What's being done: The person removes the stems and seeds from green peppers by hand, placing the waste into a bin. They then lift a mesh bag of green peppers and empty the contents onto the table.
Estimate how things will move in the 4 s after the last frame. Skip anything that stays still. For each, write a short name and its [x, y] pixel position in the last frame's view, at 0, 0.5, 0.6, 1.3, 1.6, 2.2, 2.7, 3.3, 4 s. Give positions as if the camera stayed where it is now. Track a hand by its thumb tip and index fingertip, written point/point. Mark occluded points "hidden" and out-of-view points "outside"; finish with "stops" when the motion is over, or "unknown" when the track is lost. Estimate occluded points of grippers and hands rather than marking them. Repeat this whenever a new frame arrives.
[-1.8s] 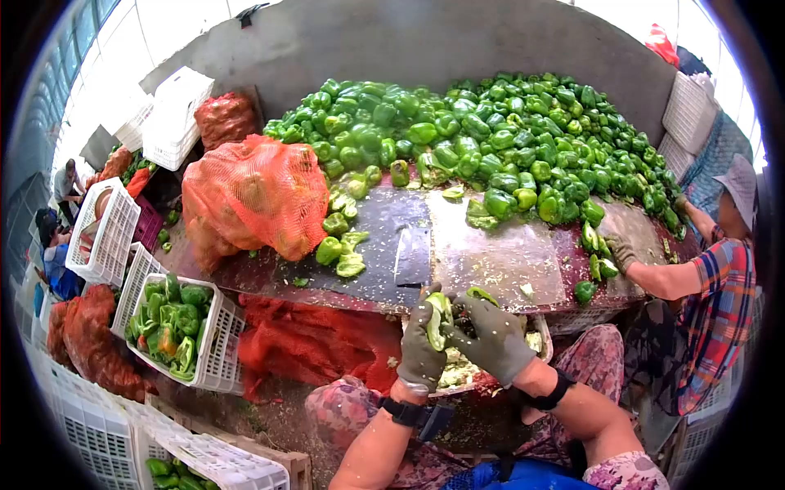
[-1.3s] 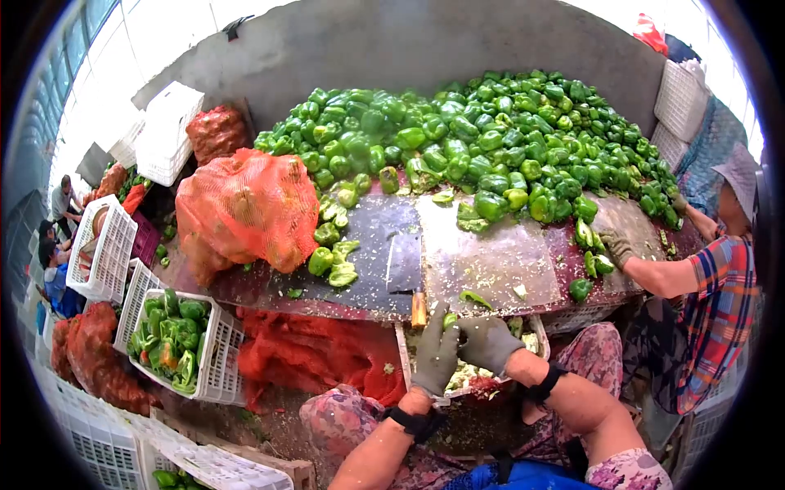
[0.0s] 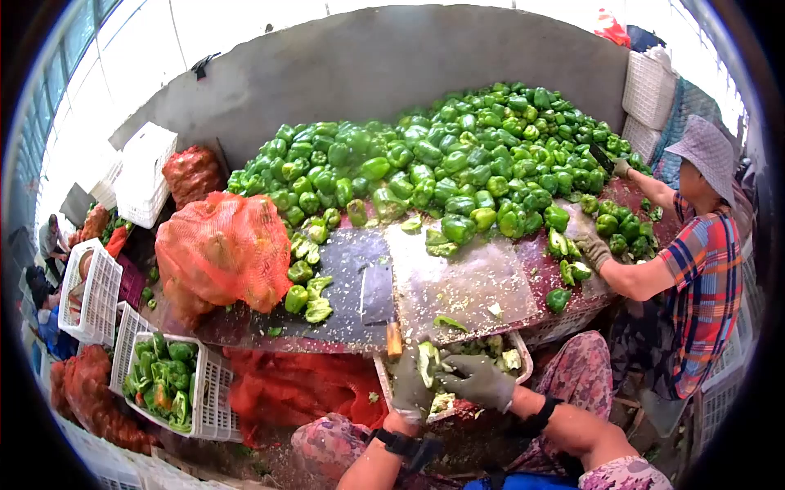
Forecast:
narrow green pepper section: [428, 363] [426, 352] [426, 349] [419, 364] [426, 355] [236, 400] hidden hidden hidden
ragged green pepper scrap: [440, 244] [440, 244] [440, 244] [440, 244] [440, 244] [440, 244] [428, 240] [437, 294] [429, 342]
left hand: [413, 348]/[426, 337] [412, 349]/[423, 332] [412, 348]/[423, 331] [400, 348]/[414, 333] [409, 344]/[414, 327] [354, 354]/[367, 340] [389, 331]/[404, 324] [406, 329]/[420, 323] [367, 330]/[383, 321]
right hand: [441, 381]/[442, 373] [426, 362]/[422, 370] [426, 360]/[421, 367] [463, 383]/[468, 373] [437, 363]/[427, 361] [265, 417]/[243, 386] [425, 252]/[429, 236] [452, 268]/[449, 257] [445, 353]/[436, 334]

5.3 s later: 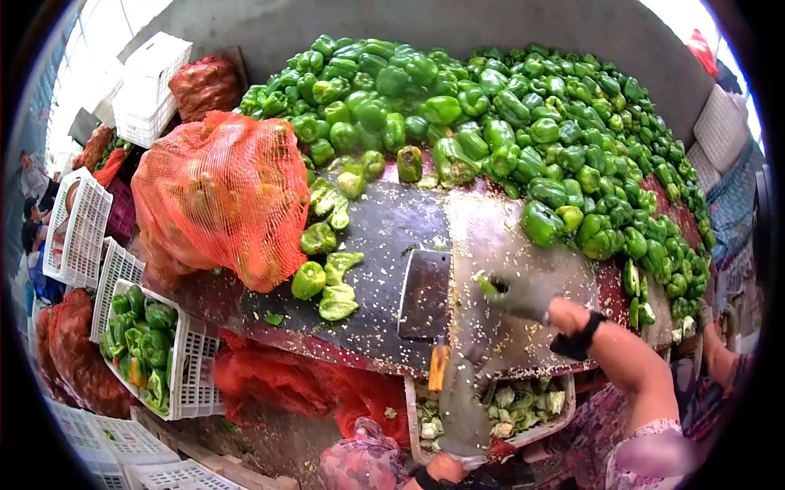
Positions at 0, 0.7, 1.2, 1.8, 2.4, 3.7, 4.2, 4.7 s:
pale green pepper wedge: [489, 285] [479, 408] [444, 424] [445, 428] [469, 430] hidden hidden hidden
left hand: [475, 371]/[489, 352] [474, 407]/[496, 393] [433, 414]/[455, 396] [433, 413]/[455, 394] [465, 421]/[477, 403] [440, 423]/[464, 405] [455, 390]/[477, 375] [460, 361]/[472, 349]
right hand: [487, 299]/[490, 287] [485, 441]/[484, 429] [512, 423]/[514, 408] [473, 452]/[470, 431] [501, 427]/[500, 418] outside/[284, 467] [476, 196]/[481, 189] [455, 160]/[464, 153]

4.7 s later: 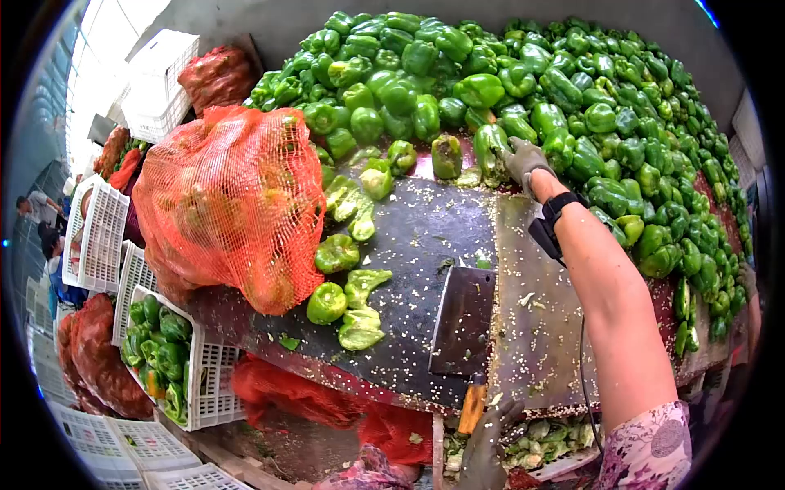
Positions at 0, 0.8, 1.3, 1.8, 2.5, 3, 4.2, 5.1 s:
large broken green pepper: [493, 154] [493, 154] [490, 162] [527, 194] [548, 360] [555, 350] stops
small blemished green pepper: [446, 157] [446, 157] [446, 157] [446, 157] [446, 157] [446, 157] [513, 321] [432, 471]
small pale pepper scrap: [467, 179] [467, 179] [467, 179] [467, 179] [467, 179] [456, 194] hidden hidden
left hand: [498, 418]/[513, 396] [531, 442]/[554, 422] [535, 444]/[528, 407] [547, 469]/[543, 422] [517, 482]/[543, 457] [523, 482]/[517, 447] [520, 429]/[495, 392] outside/[420, 468]
right hand: [501, 152]/[510, 142] [530, 176]/[531, 165] [506, 162]/[505, 156] [570, 208]/[560, 183] [570, 371]/[565, 342] [445, 219]/[456, 168] [541, 320]/[526, 309] [484, 418]/[504, 386]

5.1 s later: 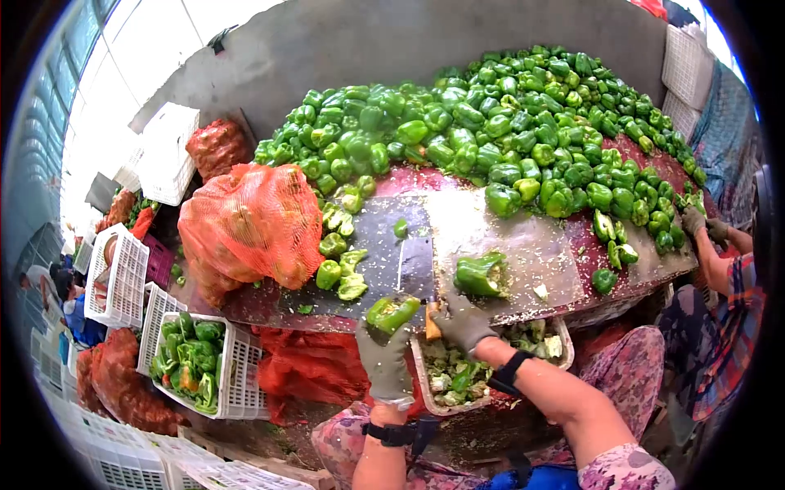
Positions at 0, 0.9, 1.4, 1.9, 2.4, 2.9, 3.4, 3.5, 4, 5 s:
cleaver with wooden handle: [417, 273] [420, 277] [456, 276] [484, 300] [485, 305] [480, 298] [466, 291] [462, 291] [467, 297] [548, 284]
small blemished green pepper: [391, 314] [407, 312] [413, 315] [458, 322] [460, 310] [459, 308] [455, 309] [453, 310] [455, 308] [397, 287]
left hand: [408, 326]/[382, 307] [396, 317]/[409, 301] [413, 318]/[414, 304] [460, 327]/[453, 312] [456, 319]/[449, 313] [457, 318]/[451, 313] [455, 318]/[447, 310] [453, 319]/[446, 310] [468, 315]/[448, 297] [495, 313]/[489, 302]
right hand: [435, 312]/[445, 294] [431, 306]/[441, 291] [472, 301]/[470, 294] [518, 339]/[515, 321] [520, 343]/[520, 328] [517, 330]/[512, 315] [500, 311]/[502, 304] [496, 314]/[499, 312] [498, 326]/[497, 325] [571, 319]/[565, 312]

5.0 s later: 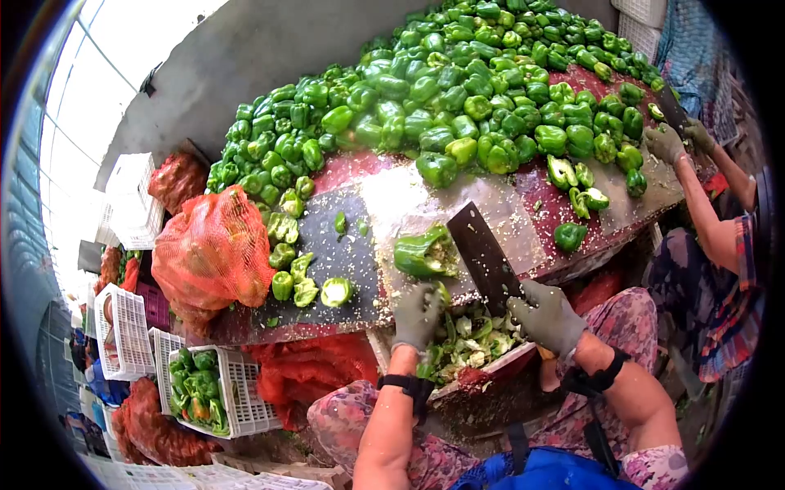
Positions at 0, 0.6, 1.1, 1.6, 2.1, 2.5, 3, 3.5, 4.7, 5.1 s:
cleaver with wooden handle: [487, 261] [442, 255] [420, 246] [451, 213] [460, 304] [407, 259] [420, 269] [484, 243] stops
large broken green pepper: [426, 254] [425, 250] [425, 245] [408, 266] [392, 269] [390, 273] [392, 283] [403, 286] [404, 332] [410, 334]
left hand: [440, 297]/[433, 286] [416, 270]/[397, 237] [422, 268]/[404, 245] [411, 280]/[386, 262] [383, 288]/[375, 276] [372, 286]/[369, 281] [387, 285]/[371, 281] [394, 297]/[386, 284] [404, 338]/[406, 314] [424, 357]/[413, 312]
right hand: [513, 303]/[509, 293] [471, 291]/[478, 285] [445, 286]/[448, 290] [484, 248]/[484, 240] [515, 303]/[508, 294] [449, 301]/[447, 285] [442, 290]/[448, 282] [499, 257]/[503, 250] [433, 316]/[434, 310] [416, 340]/[419, 328]

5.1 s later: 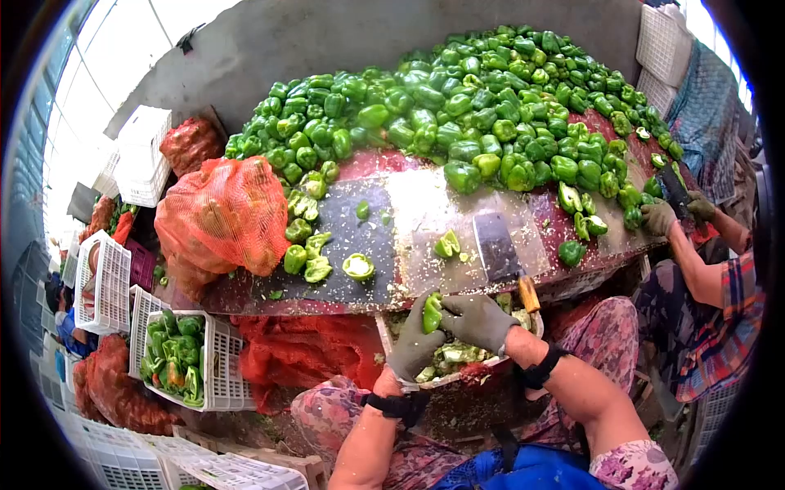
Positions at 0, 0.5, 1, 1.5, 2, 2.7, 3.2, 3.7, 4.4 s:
large broken green pepper: [432, 312] [424, 309] [428, 315] [413, 312] [406, 311] [378, 303] [377, 308] [388, 307] [392, 307]
small lobed green pepper piece: [446, 245] [446, 245] [446, 245] [444, 243] [417, 247] [428, 263] [427, 296] [418, 307] [415, 311]
left hand: [445, 333]/[438, 291] [428, 329]/[423, 290] [433, 333]/[435, 299] [416, 322]/[408, 297] [411, 315]/[403, 296] [382, 308]/[374, 290] [381, 312]/[375, 298] [405, 307]/[399, 294] [409, 322]/[387, 287]
right hand: [440, 316]/[442, 306] [464, 316]/[469, 324] [448, 333]/[447, 326] [448, 261]/[454, 248] [446, 251]/[451, 242] [433, 253]/[422, 257] [423, 314]/[411, 301] [422, 311]/[419, 292] [427, 320]/[424, 296]

